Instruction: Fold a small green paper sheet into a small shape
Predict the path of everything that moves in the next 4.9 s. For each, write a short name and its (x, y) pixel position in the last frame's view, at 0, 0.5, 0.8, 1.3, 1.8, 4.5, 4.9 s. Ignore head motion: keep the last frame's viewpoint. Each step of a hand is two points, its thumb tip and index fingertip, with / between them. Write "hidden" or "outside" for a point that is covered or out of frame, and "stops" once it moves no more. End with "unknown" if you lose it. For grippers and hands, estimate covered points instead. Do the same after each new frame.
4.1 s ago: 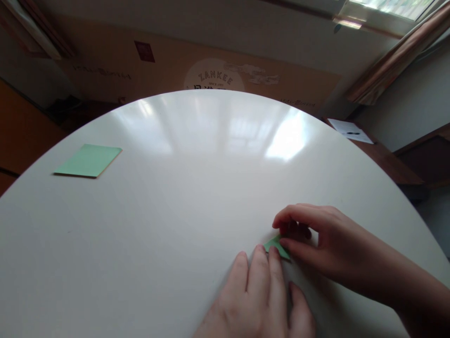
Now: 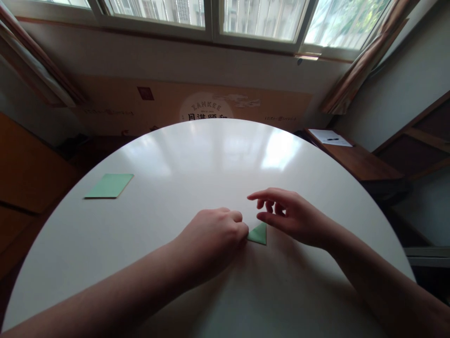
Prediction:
small folded green paper: (259, 234) (256, 236) (254, 243) (248, 214) (241, 198) (229, 201) (233, 203)
left hand: (237, 235)/(236, 247) (243, 224)/(239, 228) (236, 199)/(235, 206) (240, 191)/(241, 210) (243, 201)/(236, 208) (229, 193)/(227, 201) (233, 195)/(227, 201)
right hand: (261, 216)/(248, 202) (264, 243)/(253, 221) (262, 245)/(255, 242) (250, 210)/(252, 214) (246, 198)/(249, 201) unknown

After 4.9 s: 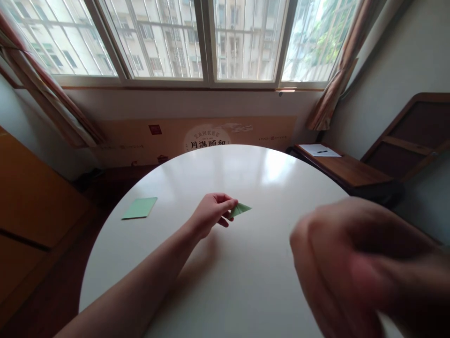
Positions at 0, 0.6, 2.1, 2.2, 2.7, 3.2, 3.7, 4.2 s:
small folded green paper: (240, 208) (247, 212) (248, 216) (244, 210) (245, 206) (247, 208) (246, 212) (249, 215)
left hand: (240, 202)/(236, 208) (246, 204)/(246, 212) (249, 210)/(248, 215) (246, 204)/(245, 210) (246, 201)/(244, 207) (248, 200)/(247, 209) (247, 209)/(249, 216) (249, 212)/(250, 217)

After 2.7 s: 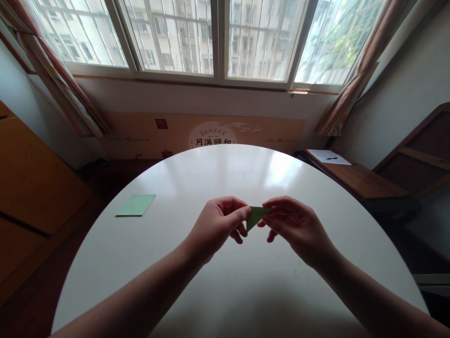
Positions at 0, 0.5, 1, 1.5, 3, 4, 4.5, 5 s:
small folded green paper: (255, 216) (256, 218) (255, 223) (257, 226) (257, 212) (262, 224) (261, 222) (258, 216)
left hand: (256, 210)/(253, 216) (259, 210)/(256, 219) (256, 219)/(258, 227) (258, 222)/(258, 228) (254, 211)/(251, 214) (265, 229)/(258, 234) (268, 227)/(258, 232) (266, 222)/(255, 225)
right hand: (264, 219)/(264, 209) (263, 222)/(263, 212) (261, 218)/(259, 220) (260, 223)/(259, 225) (262, 219)/(255, 201) (264, 229)/(261, 230) (263, 221)/(258, 217) (262, 218)/(261, 218)

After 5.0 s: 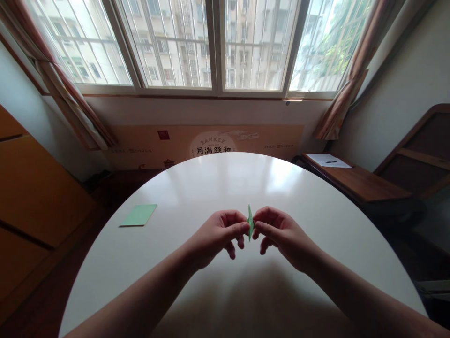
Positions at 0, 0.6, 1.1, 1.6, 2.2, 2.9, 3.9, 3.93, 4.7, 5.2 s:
small folded green paper: (250, 223) (251, 225) (250, 227) (249, 226) (252, 233) (252, 231) (245, 217) stops
left hand: (256, 228)/(249, 232) (257, 229)/(248, 233) (256, 230)/(247, 233) (254, 225)/(246, 234) (252, 240)/(247, 240) (255, 236)/(248, 237) (245, 222)/(243, 218) (245, 222)/(243, 218) (245, 220)/(249, 219) (246, 219)/(249, 221)
right hand: (254, 225)/(254, 225) (252, 224)/(251, 225) (250, 226)/(250, 226) (249, 231)/(250, 231) (250, 226)/(253, 240) (251, 226)/(253, 239) (255, 217)/(252, 214) (254, 218)/(250, 216) (253, 221)/(253, 221) (253, 221)/(250, 219)

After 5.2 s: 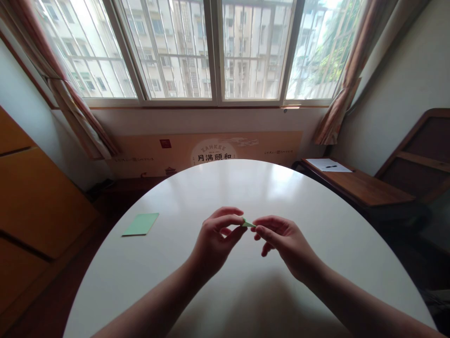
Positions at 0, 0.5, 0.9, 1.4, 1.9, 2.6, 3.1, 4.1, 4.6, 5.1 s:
small folded green paper: (247, 225) (250, 229) (256, 232) (259, 228) (259, 231) (260, 230) (260, 227) (254, 230) (256, 231) (256, 225)
left hand: (246, 227)/(250, 229) (244, 231)/(251, 236) (247, 235)/(257, 234) (246, 238)/(261, 228) (247, 239)/(262, 231) (244, 241)/(261, 233) (245, 232)/(248, 216) (255, 230)/(256, 227) stops
right hand: (254, 229)/(250, 227) (258, 229)/(252, 228) (264, 227)/(257, 223) (269, 226)/(264, 220) (267, 226)/(261, 222) (269, 224)/(264, 222) (269, 221)/(264, 220) (255, 234)/(254, 230) stops

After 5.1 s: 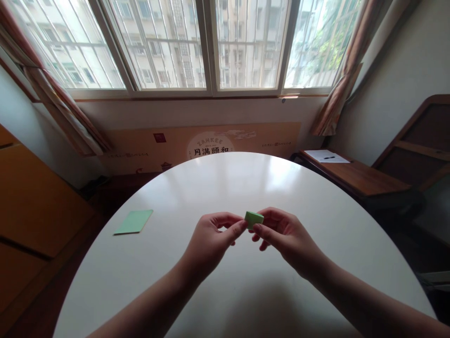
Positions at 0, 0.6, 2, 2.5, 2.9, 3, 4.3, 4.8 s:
small folded green paper: (253, 221) (252, 226) (258, 231) (258, 233) (255, 233) (255, 233) (258, 238) (254, 237)
left hand: (251, 224)/(252, 223) (251, 224)/(252, 223) (249, 231)/(256, 231) (252, 233)/(259, 232) (249, 232)/(256, 230) (250, 231)/(257, 230) (257, 237)/(258, 239) (251, 236)/(256, 236)
right hand: (252, 229)/(251, 225) (258, 228)/(254, 227) (262, 230)/(254, 223) (263, 229)/(256, 227) (257, 238)/(254, 226) (258, 238)/(254, 226) (258, 231)/(253, 234) (256, 238)/(253, 232)

